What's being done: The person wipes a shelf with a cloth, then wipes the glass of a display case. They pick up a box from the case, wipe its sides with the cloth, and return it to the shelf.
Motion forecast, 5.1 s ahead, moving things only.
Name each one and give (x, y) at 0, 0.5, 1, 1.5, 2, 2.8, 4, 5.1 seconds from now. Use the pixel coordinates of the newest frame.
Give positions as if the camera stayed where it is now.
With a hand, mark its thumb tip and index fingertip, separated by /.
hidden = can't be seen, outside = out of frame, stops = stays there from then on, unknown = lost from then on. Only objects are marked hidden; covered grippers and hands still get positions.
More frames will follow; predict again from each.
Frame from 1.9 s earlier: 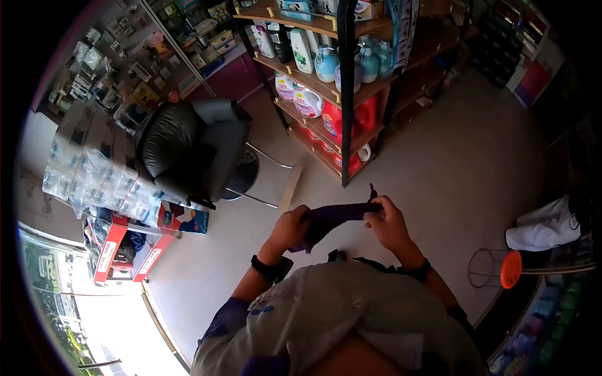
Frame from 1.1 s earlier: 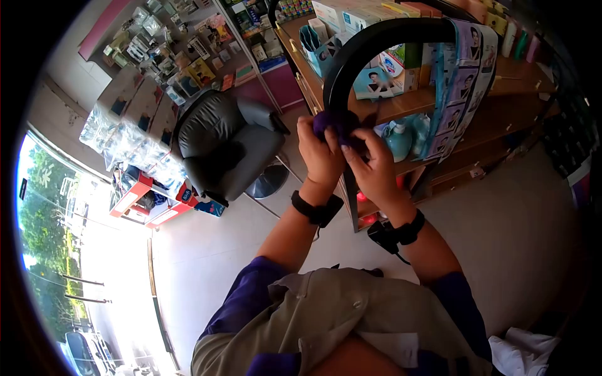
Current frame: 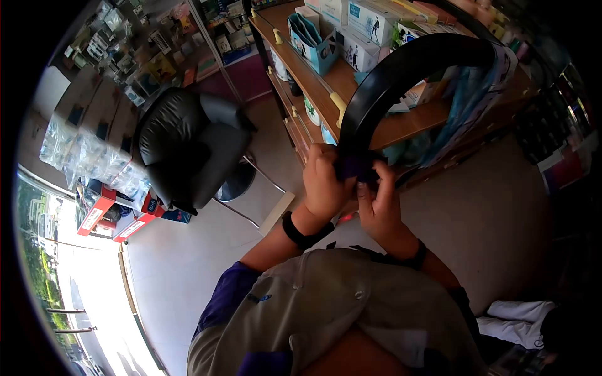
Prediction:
purple cloth: (357, 166) (372, 117) (441, 64) (410, 91) (344, 188) (374, 158) (351, 178) (344, 197)
left hand: (353, 165)/(336, 152) (361, 116)/(349, 98) (478, 47)/(492, 42) (388, 76)/(386, 58) (334, 187)/(324, 184) (360, 175)/(356, 166) (342, 183)/(332, 167) (338, 198)/(320, 189)
right hand: (357, 183)/(368, 161) (386, 152)/(395, 114) (467, 136)/(473, 104) (434, 132)/(432, 98) (361, 198)/(353, 190) (384, 157)/(381, 134) (362, 193)/(360, 177) (352, 200)/(344, 189)

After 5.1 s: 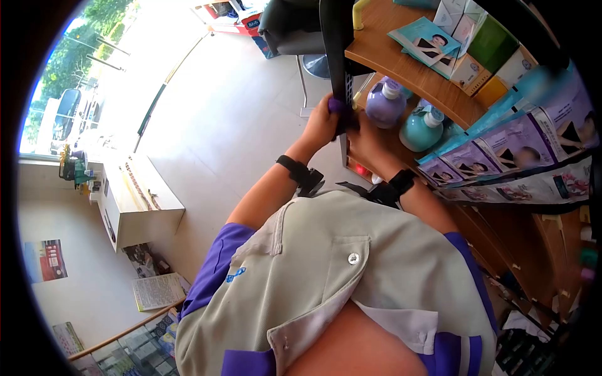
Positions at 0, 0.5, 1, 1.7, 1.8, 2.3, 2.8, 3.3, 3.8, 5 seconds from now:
purple cloth: (342, 115) (357, 135) (373, 147) (260, 249) (246, 282) (221, 354) (191, 346) (168, 362) outside (118, 358)
left hand: (336, 107)/(332, 89) (354, 119)/(345, 125) (367, 142)/(366, 145) (253, 265)/(248, 257) (237, 296)/(234, 288) (227, 364)/(226, 363) (205, 362)/(203, 361) (181, 372)/(178, 370) outside (125, 359)/(119, 358)
right hand: (346, 125)/(351, 111) (369, 127)/(370, 116) (377, 147)/(378, 138) (262, 227)/(258, 214) (245, 264)/(239, 247) (202, 339)/(203, 337) (178, 335)/(176, 336) (154, 352)/(153, 352) outside (120, 358)/(113, 357)

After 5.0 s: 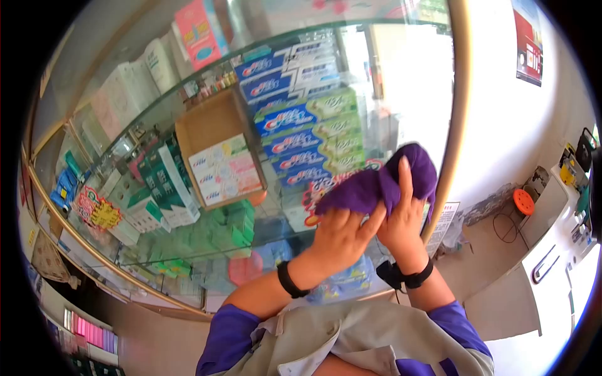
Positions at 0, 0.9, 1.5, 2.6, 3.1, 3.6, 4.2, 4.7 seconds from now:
purple cloth: (381, 186) (415, 173) (365, 147) (188, 226) (178, 239) (244, 281) (238, 265) (351, 251)
left hand: (365, 222)/(380, 199) (385, 210)/(407, 187) (336, 199)/(357, 167) (198, 253)/(183, 240) (197, 256)/(173, 249) (250, 297)/(247, 288) (249, 285)/(238, 270) (345, 271)/(351, 260)
right hand: (377, 194)/(395, 161) (414, 186)/(422, 154) (371, 171)/(365, 133) (209, 235)/(174, 228) (188, 249)/(160, 237) (242, 288)/(227, 284) (235, 275)/(217, 262) (345, 260)/(339, 247)

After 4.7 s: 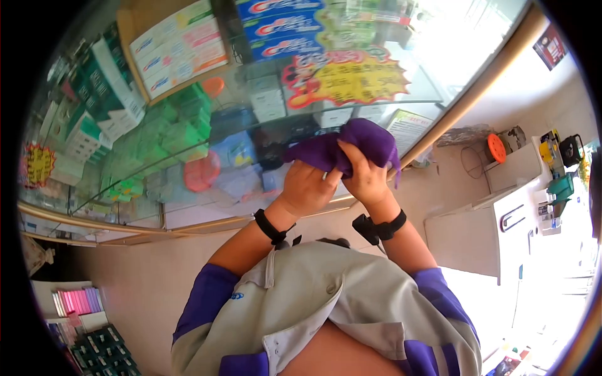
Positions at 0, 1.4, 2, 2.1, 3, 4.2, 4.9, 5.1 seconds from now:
purple cloth: (346, 148) (304, 178) (219, 189) (198, 194) (97, 186) (105, 175) (77, 201) (76, 204)
left hand: (333, 173)/(346, 159) (301, 199)/(303, 189) (225, 214)/(220, 204) (206, 219)/(197, 209) (100, 200)/(83, 189) (112, 183)/(104, 175) (77, 212)/(72, 205) (78, 211)/(72, 205)
right hand: (337, 159)/(334, 140) (303, 187)/(291, 174) (229, 196)/(204, 186) (210, 203)/(186, 195) (115, 200)/(96, 184) (110, 206)/(98, 191) (85, 204)/(76, 193) (83, 206)/(73, 199)

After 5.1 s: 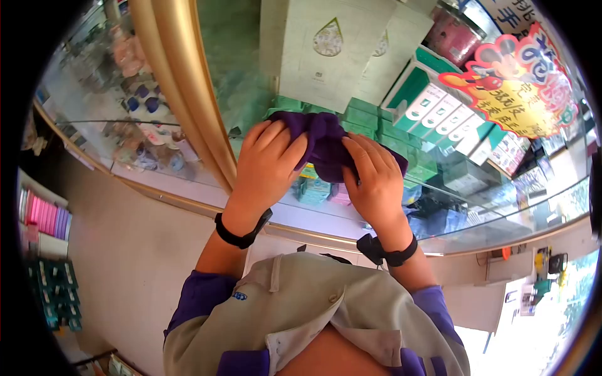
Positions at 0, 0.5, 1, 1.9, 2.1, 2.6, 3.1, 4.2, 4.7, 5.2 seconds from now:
purple cloth: (329, 144) (407, 169) (418, 172) (438, 180) (424, 175) (407, 171) (399, 169) (399, 170) (464, 204) (437, 193)
left hand: (301, 154)/(308, 134) (386, 179)/(403, 164) (387, 177)/(404, 158) (409, 183)/(428, 168) (390, 184)/(411, 166) (384, 188)/(394, 167) (373, 186)/(390, 165) (363, 187)/(385, 166) (454, 215)/(466, 206) (432, 183)/(427, 178)
right hand: (349, 165)/(348, 137) (418, 187)/(427, 161) (433, 189)/(443, 169) (451, 196)/(461, 176) (438, 189)/(447, 168) (426, 191)/(429, 170) (415, 185)/(427, 161) (417, 182)/(419, 166) (464, 222)/(471, 210) (446, 194)/(437, 182)

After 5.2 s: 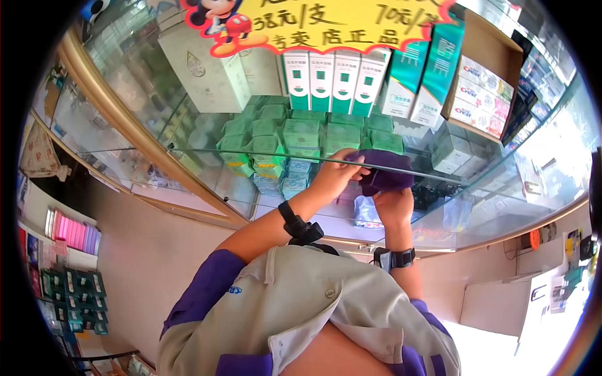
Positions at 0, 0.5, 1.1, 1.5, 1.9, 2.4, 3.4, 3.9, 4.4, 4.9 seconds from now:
purple cloth: (384, 171) (288, 140) (296, 170) (369, 173) (397, 155) (273, 125) (360, 165) (393, 147) (242, 129) (260, 123)
left hand: (363, 159)/(364, 155) (254, 150)/(264, 145) (259, 144)/(279, 146) (343, 134)/(361, 142) (351, 112)/(381, 120) (225, 122)/(239, 107) (308, 132)/(344, 131) (361, 111)/(379, 110) (201, 130)/(216, 112) (221, 112)/(232, 97)
right hand: (402, 172)/(390, 160) (321, 137)/(305, 122) (346, 149)/(329, 144) (407, 177)/(397, 158) (433, 174)/(424, 153) (310, 120)/(298, 117) (401, 173)/(394, 149) (417, 157)/(410, 141) (285, 106)/(264, 100) (296, 116)/(282, 111)

